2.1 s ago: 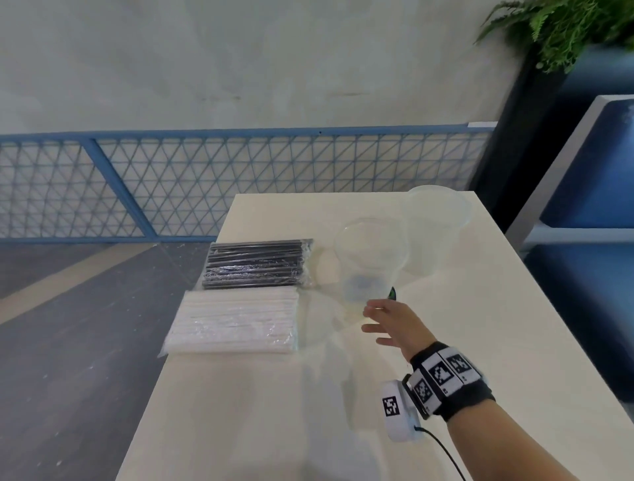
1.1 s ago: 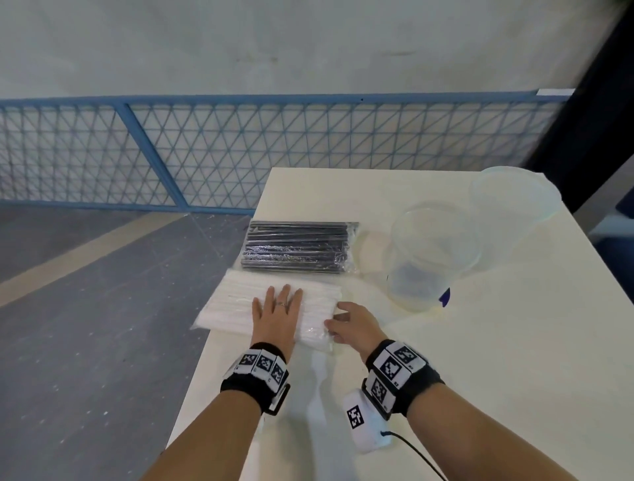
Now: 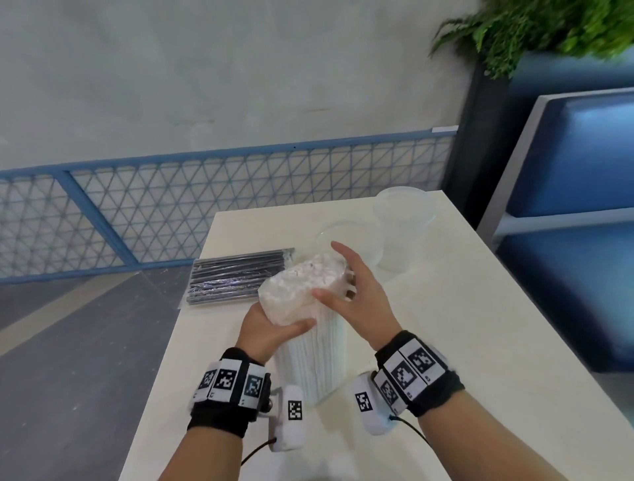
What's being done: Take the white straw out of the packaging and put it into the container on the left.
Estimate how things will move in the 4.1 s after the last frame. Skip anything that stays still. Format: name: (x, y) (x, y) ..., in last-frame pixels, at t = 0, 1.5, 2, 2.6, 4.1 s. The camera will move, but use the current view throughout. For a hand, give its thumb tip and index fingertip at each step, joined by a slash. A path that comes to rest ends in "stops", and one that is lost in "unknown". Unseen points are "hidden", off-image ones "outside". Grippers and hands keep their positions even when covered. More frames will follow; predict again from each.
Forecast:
clear plastic pack of white straws: (311, 332) (316, 334) (313, 331) (308, 330) (294, 308)
left hand: (318, 325)/(299, 292) (323, 313)/(302, 287) (321, 315)/(300, 288) (311, 315)/(293, 289) (301, 308)/(283, 279)
right hand: (316, 287)/(332, 245) (346, 272)/(338, 284) (326, 297)/(324, 297) (326, 261)/(317, 260) (285, 284)/(288, 270)

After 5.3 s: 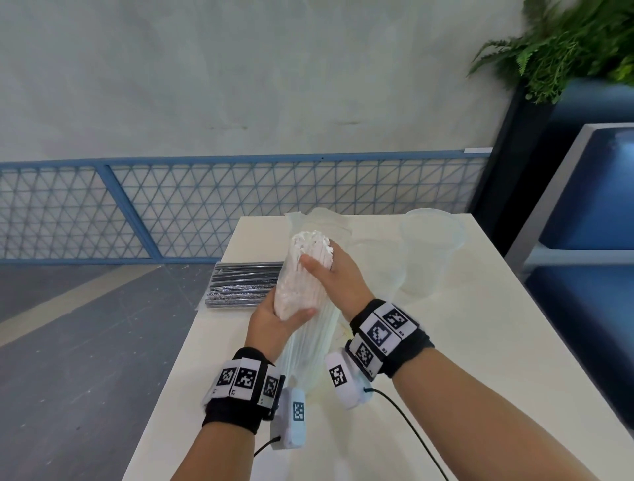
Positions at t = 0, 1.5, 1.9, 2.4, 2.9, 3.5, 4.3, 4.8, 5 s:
clear plastic pack of white straws: (309, 322) (303, 310) (304, 308) (304, 305) (303, 307) (300, 310) (300, 312) (312, 307) (312, 308)
bunch of white wrapped straws: (310, 273) (335, 234) (341, 206) (364, 185) (350, 203) (383, 185) (429, 153) (373, 232) (366, 256)
left hand: (314, 308)/(300, 285) (311, 305)/(301, 289) (312, 305)/(305, 293) (307, 299)/(298, 287) (313, 301)/(303, 290) (300, 298)/(291, 294) (293, 295)/(282, 291) (308, 295)/(297, 287) (307, 296)/(298, 287)
right hand: (302, 253)/(306, 241) (306, 245)/(317, 238) (303, 243)/(330, 225) (315, 211)/(334, 206) (305, 244)/(313, 243) (329, 212)/(336, 211) (388, 182)/(403, 175) (353, 237)/(368, 226) (350, 238)/(366, 225)

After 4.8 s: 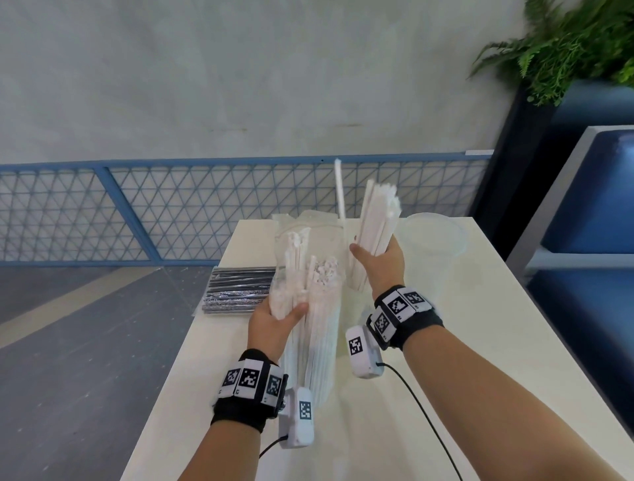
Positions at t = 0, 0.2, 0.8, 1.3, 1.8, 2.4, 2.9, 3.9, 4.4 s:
clear plastic pack of white straws: (309, 315) (309, 316) (305, 318) (299, 312) (303, 314) (302, 318) (306, 322) stops
bunch of white wrapped straws: (372, 238) (364, 263) (384, 278) stops
left hand: (305, 304)/(294, 295) (305, 305)/(295, 295) (300, 309)/(291, 298) (293, 303)/(286, 293) (295, 307)/(288, 295) (309, 319)/(287, 294) (314, 322)/(292, 292) (318, 330)/(288, 290) (324, 340)/(291, 292)
right hand: (351, 243)/(367, 232) (348, 245)/(365, 231) (326, 244)/(342, 224) (339, 231)/(350, 240) (358, 233)/(353, 229) (329, 286)/(317, 261) (326, 309)/(328, 268) (334, 304)/(330, 284) (316, 318)/(323, 281)

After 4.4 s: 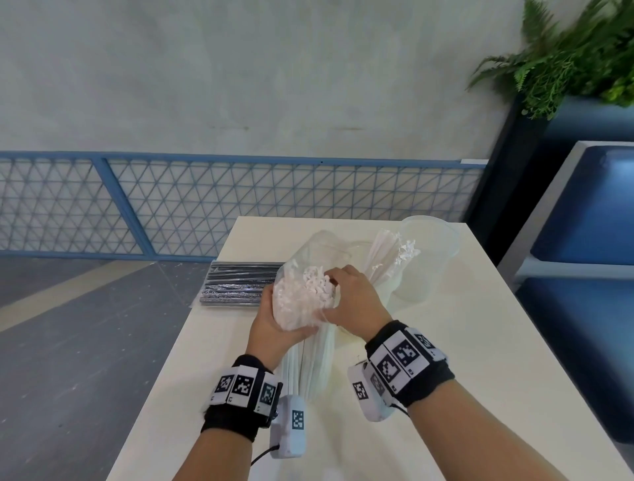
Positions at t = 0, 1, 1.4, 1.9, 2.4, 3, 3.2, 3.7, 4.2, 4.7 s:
clear plastic pack of white straws: (307, 317) (305, 317) (310, 315) (310, 314) (310, 317) (311, 314) (306, 315) (294, 310) (303, 311) (311, 310)
bunch of white wrapped straws: (317, 293) (334, 292) (331, 283) (349, 253) (354, 253) (364, 244) (369, 232) (421, 199) (378, 246) (365, 250)
left hand: (322, 331)/(291, 285) (319, 321)/(286, 280) (317, 317)/(287, 280) (317, 319)/(288, 282) (321, 320)/(289, 283) (322, 317)/(295, 284) (313, 316)/(286, 284) (293, 304)/(267, 280) (304, 307)/(279, 282) (313, 309)/(285, 282)
right hand: (315, 310)/(322, 275) (317, 250)/(330, 245) (309, 277)/(320, 254) (330, 238)/(332, 240) (330, 248)/(333, 252) (335, 250)/(342, 248) (341, 230)/(345, 231) (394, 193)/(400, 189) (367, 222)/(379, 213) (369, 233)/(376, 221)

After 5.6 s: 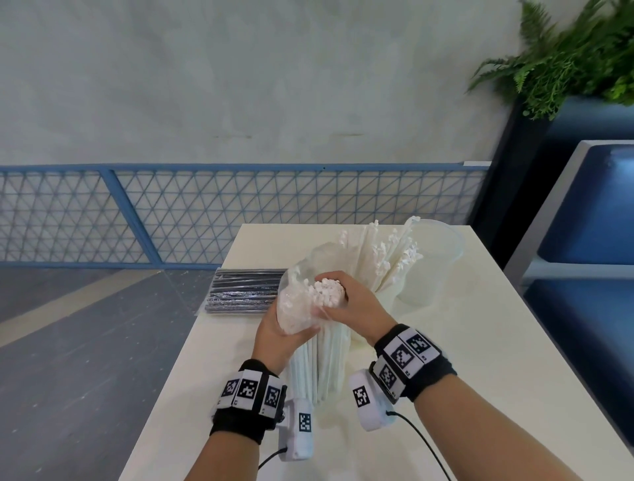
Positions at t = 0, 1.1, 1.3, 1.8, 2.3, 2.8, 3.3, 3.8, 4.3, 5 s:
bunch of white wrapped straws: (328, 312) (350, 280) (346, 281) (356, 262) (395, 237) (406, 212) (373, 243) (368, 251) (378, 251) (380, 238)
left hand: (323, 327)/(302, 294) (317, 322)/(300, 298) (314, 319)/(297, 295) (317, 324)/(299, 299) (306, 319)/(290, 299) (307, 316)/(287, 294) (306, 318)/(289, 298) stops
right hand: (311, 311)/(315, 280) (341, 249)/(350, 230) (326, 283)/(332, 253) (333, 260)/(343, 254) (387, 217)/(389, 218) (388, 201)/(405, 195) (353, 245)/(366, 240) (363, 232)/(377, 209) (357, 268)/(401, 237) (381, 238)/(385, 223)

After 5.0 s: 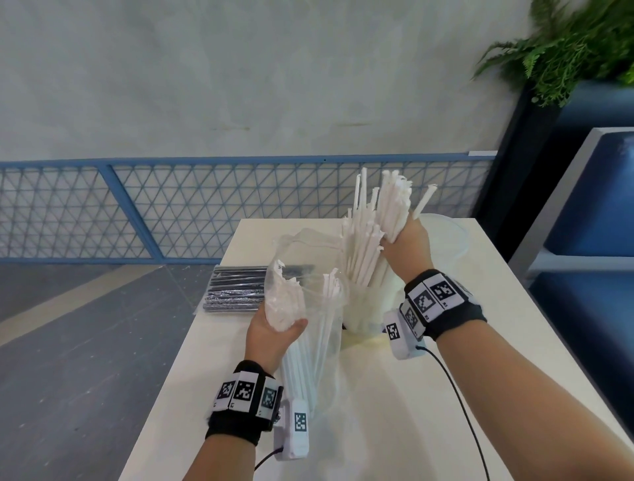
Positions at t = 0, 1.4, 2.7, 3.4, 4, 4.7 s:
clear plastic pack of white straws: (304, 322) (307, 324) (305, 356) (310, 337) (304, 332) (306, 328)
bunch of white wrapped straws: (381, 235) (371, 252) (371, 252) hidden hidden hidden
bunch of white wrapped straws: hidden hidden (310, 333) (360, 276) (403, 234) (384, 219)
left hand: (305, 320)/(288, 300) (307, 321)/(291, 299) (321, 357)/(304, 296) (319, 336)/(311, 322) (306, 319)/(290, 300) (304, 312)/(285, 297)
right hand: (383, 235)/(387, 219) (350, 224)/(349, 205) (289, 344)/(296, 318) (363, 242)/(361, 239) (416, 191)/(423, 193) (370, 198)/(382, 189)

